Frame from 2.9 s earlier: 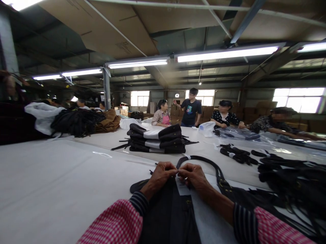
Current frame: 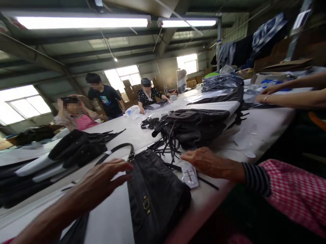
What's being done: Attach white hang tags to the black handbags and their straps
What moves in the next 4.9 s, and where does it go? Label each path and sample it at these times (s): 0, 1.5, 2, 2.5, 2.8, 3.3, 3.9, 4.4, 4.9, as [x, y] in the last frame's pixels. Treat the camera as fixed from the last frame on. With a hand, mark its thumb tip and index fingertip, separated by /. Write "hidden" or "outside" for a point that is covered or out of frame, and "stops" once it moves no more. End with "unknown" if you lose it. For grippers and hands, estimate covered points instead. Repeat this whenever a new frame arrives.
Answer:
small hang tag in clear plastic: [189, 174] [176, 164] [158, 166] [109, 188] [72, 220] [40, 237] [66, 201] [79, 183] [77, 186]
left hand: [140, 174]/[143, 169] [167, 143]/[166, 148] [159, 136]/[159, 140] [107, 161]/[113, 162] [67, 184]/[82, 180] [48, 190]/[60, 188] [38, 186]/[53, 185] [44, 197]/[43, 189] [54, 190]/[51, 193]
right hand: [192, 162]/[186, 163] [188, 177]/[184, 177] unknown

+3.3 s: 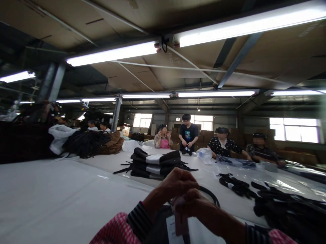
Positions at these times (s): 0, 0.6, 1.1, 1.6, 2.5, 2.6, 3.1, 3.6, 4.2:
small hang tag in clear plastic: [181, 217] [181, 200] [187, 192] [185, 193] [197, 220] [196, 225] [208, 217] [211, 218] hidden
left hand: [201, 186]/[197, 189] [180, 175]/[180, 180] [169, 183]/[168, 176] [175, 183]/[173, 184] [179, 184]/[178, 186] [186, 190]/[185, 191] [181, 190]/[180, 196] [173, 204]/[180, 201] [177, 205]/[181, 199]
right hand: [183, 211]/[179, 206] [185, 204]/[187, 211] [188, 194]/[190, 198] [187, 196]/[187, 201] [203, 221]/[201, 220] [194, 211]/[189, 202] [184, 196]/[186, 199] [185, 202]/[189, 205] [181, 197]/[182, 201]

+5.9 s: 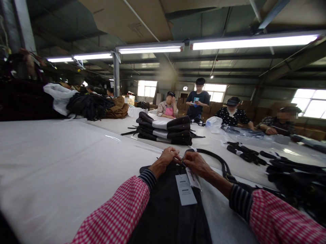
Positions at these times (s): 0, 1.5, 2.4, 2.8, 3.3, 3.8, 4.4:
small hang tag in clear plastic: [193, 178] [177, 160] [180, 155] [180, 157] [180, 161] [178, 158] [180, 168]
left hand: [181, 152]/[177, 153] [182, 149]/[177, 154] [174, 149]/[174, 151] [174, 149]/[174, 151] [179, 149]/[179, 152] [176, 154]/[175, 155] [178, 166]/[178, 164]
right hand: [185, 162]/[185, 164] [188, 163]/[185, 157] [185, 156]/[183, 157] [184, 155]/[184, 161] [182, 157]/[181, 160] [184, 158]/[182, 161] [195, 168]/[187, 163]

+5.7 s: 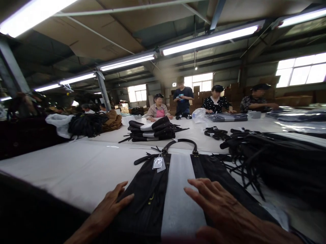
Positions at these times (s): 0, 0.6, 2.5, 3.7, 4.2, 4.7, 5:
black handbag with white wrap band: [181, 193] [184, 193] [310, 123] hidden hidden [181, 106] [171, 127]
right hand: [197, 227]/[185, 190] [193, 226]/[177, 210] outside unknown

